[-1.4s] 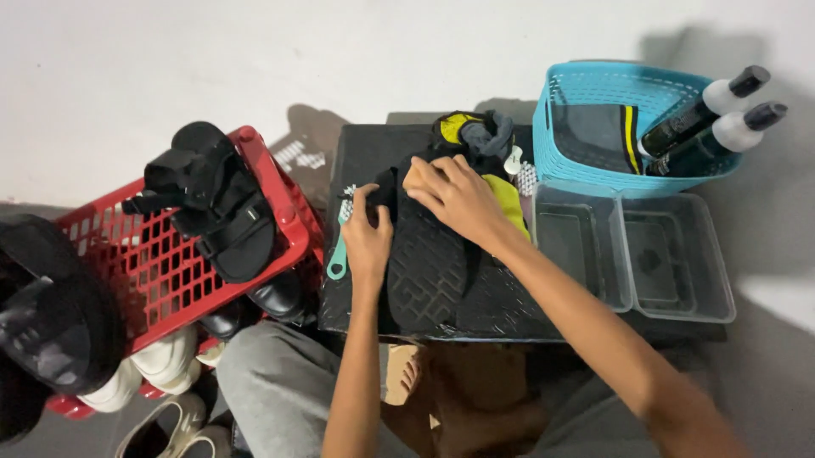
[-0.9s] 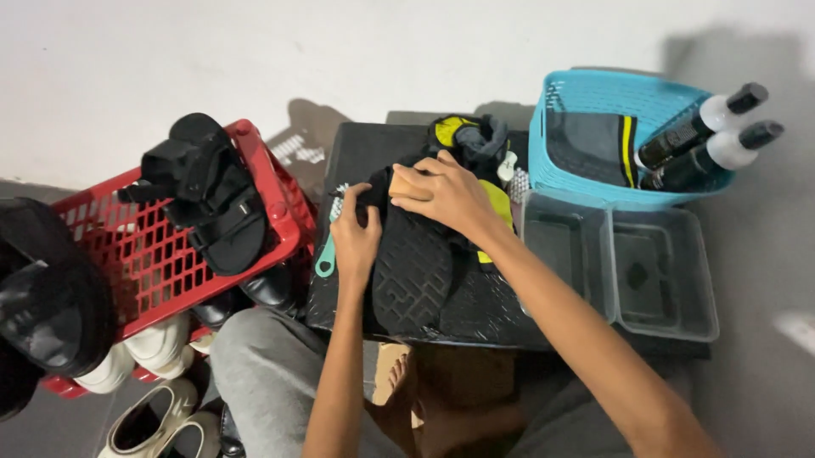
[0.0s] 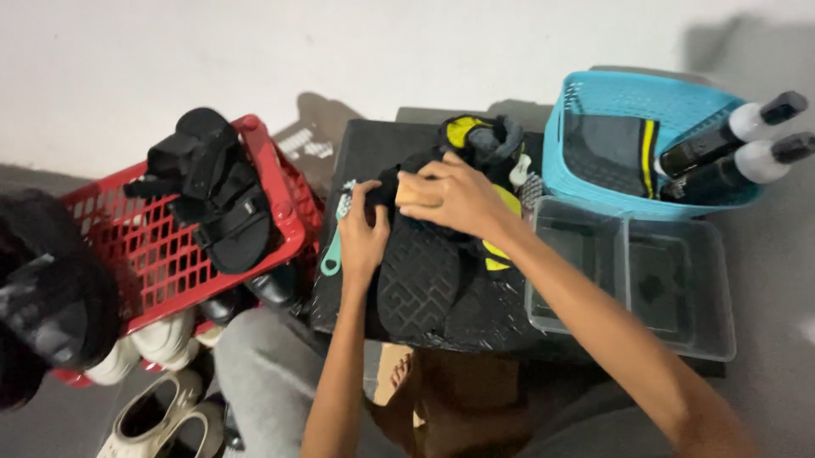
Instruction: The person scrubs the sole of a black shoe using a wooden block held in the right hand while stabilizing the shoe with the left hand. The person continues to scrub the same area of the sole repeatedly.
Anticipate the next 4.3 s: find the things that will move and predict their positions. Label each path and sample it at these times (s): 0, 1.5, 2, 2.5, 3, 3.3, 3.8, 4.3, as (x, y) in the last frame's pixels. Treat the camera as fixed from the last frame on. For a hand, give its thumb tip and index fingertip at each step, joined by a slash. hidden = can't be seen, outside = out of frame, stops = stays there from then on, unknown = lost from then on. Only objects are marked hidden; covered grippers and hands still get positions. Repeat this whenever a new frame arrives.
wooden scrub brush: (415, 192) (423, 190) (420, 181) (418, 181) (417, 187) (422, 176) (416, 173) (407, 195)
right hand: (401, 215)/(414, 190) (406, 209)/(420, 187) (405, 194)/(417, 173) (405, 187)/(416, 165) (403, 207)/(413, 181) (406, 190)/(420, 170) (400, 190)/(418, 168) (391, 217)/(411, 191)

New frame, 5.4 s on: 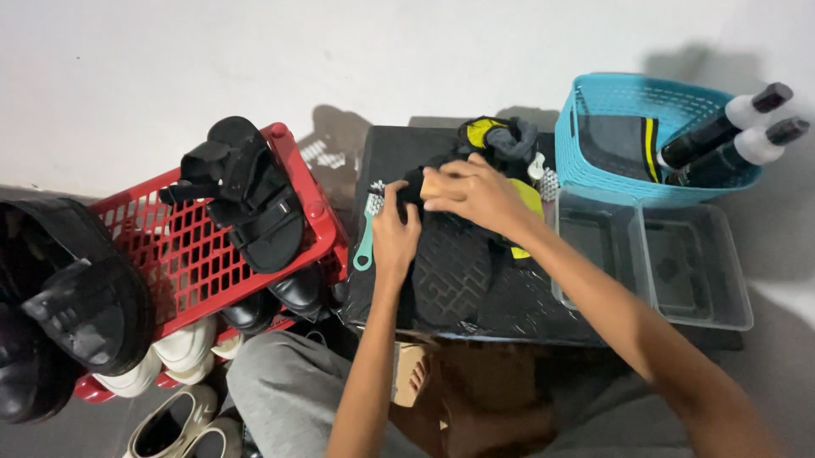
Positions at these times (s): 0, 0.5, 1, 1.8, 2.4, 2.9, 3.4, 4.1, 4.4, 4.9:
right hand: (427, 208)/(434, 181) (430, 218)/(445, 197) (432, 198)/(449, 192) (428, 207)/(444, 191) (429, 196)/(440, 178) (426, 204)/(432, 182) (427, 205)/(438, 192) (425, 215)/(441, 196) (431, 203)/(448, 184) (430, 217)/(440, 199)

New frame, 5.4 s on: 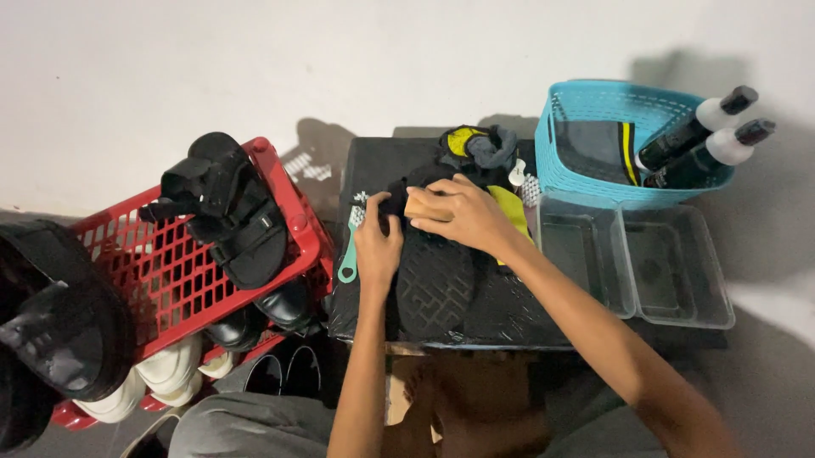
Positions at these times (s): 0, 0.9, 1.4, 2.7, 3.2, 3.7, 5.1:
wooden scrub brush: (425, 205) (432, 207) (437, 209) (444, 188) (439, 192) (444, 195) (434, 191)
right hand: (414, 214)/(419, 192) (425, 225)/(422, 194) (440, 233)/(424, 195) (463, 226)/(434, 185) (450, 223)/(436, 175) (462, 220)/(443, 180) (440, 215)/(432, 183)

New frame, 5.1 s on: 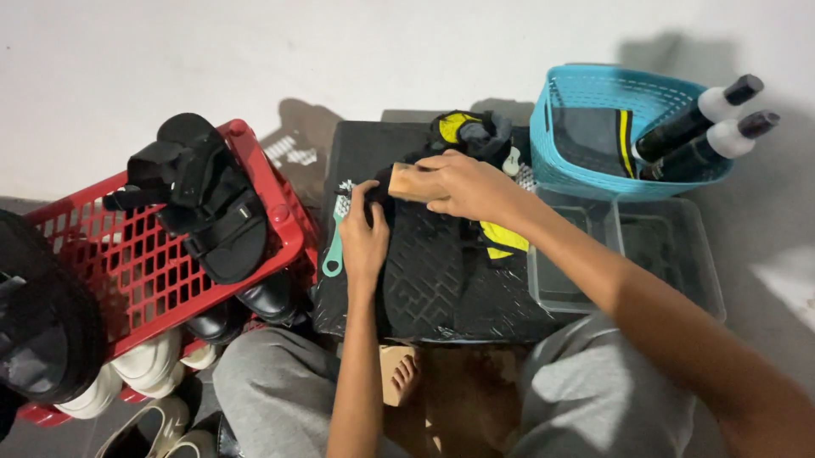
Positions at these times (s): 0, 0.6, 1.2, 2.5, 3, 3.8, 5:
wooden scrub brush: (418, 184) (410, 201) (414, 189) (415, 186) (416, 197) (422, 194) (425, 186)
right hand: (423, 210)/(416, 176) (417, 228)/(408, 185) (424, 218)/(416, 174) (429, 210)/(433, 190) (424, 230)/(429, 201) (432, 227)/(424, 193) (426, 202)/(433, 173)

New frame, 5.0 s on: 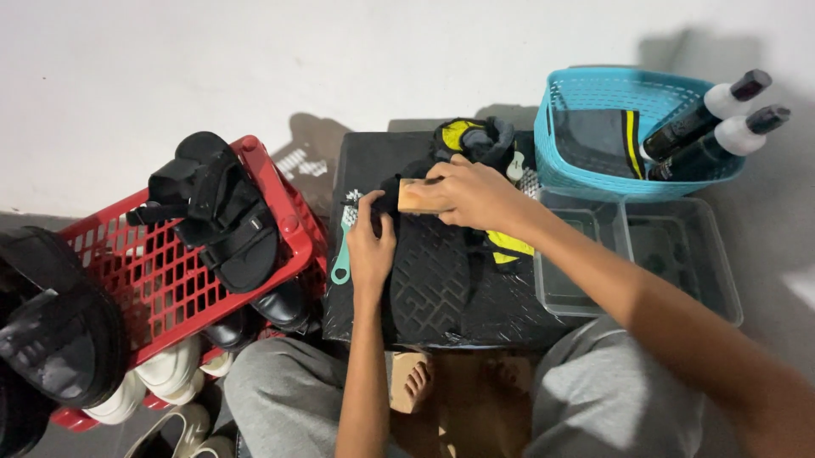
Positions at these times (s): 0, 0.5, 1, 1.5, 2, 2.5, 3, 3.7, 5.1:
right hand: (425, 212)/(431, 183) (431, 234)/(426, 192) (427, 229)/(424, 187) (446, 208)/(433, 189) (435, 220)/(421, 200) (434, 224)/(419, 204) (447, 219)/(420, 202) (440, 218)/(426, 198) (452, 215)/(432, 197)

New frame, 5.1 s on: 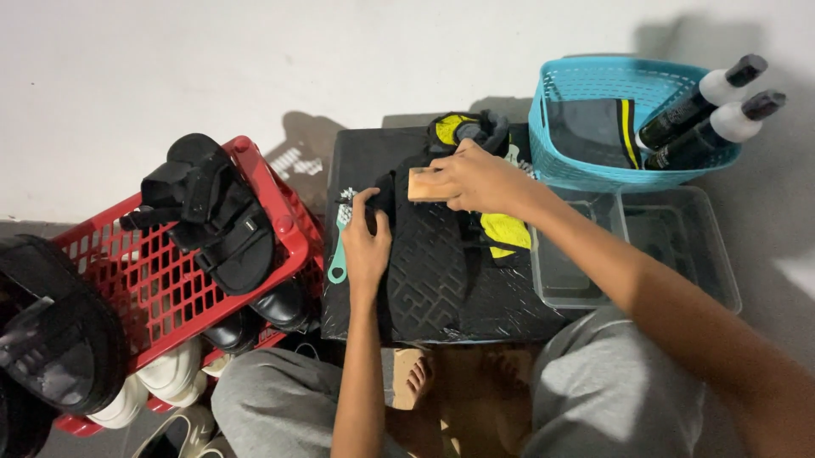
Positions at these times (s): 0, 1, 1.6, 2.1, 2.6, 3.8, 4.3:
wooden scrub brush: (433, 184) (432, 182) (422, 189) (419, 189) (417, 201) (429, 209) (428, 207)
right hand: (449, 208)/(428, 191) (443, 213)/(421, 195) (441, 200)/(406, 188) (434, 204)/(415, 191) (431, 226)/(423, 206) (445, 230)/(415, 204) (439, 234)/(408, 205)

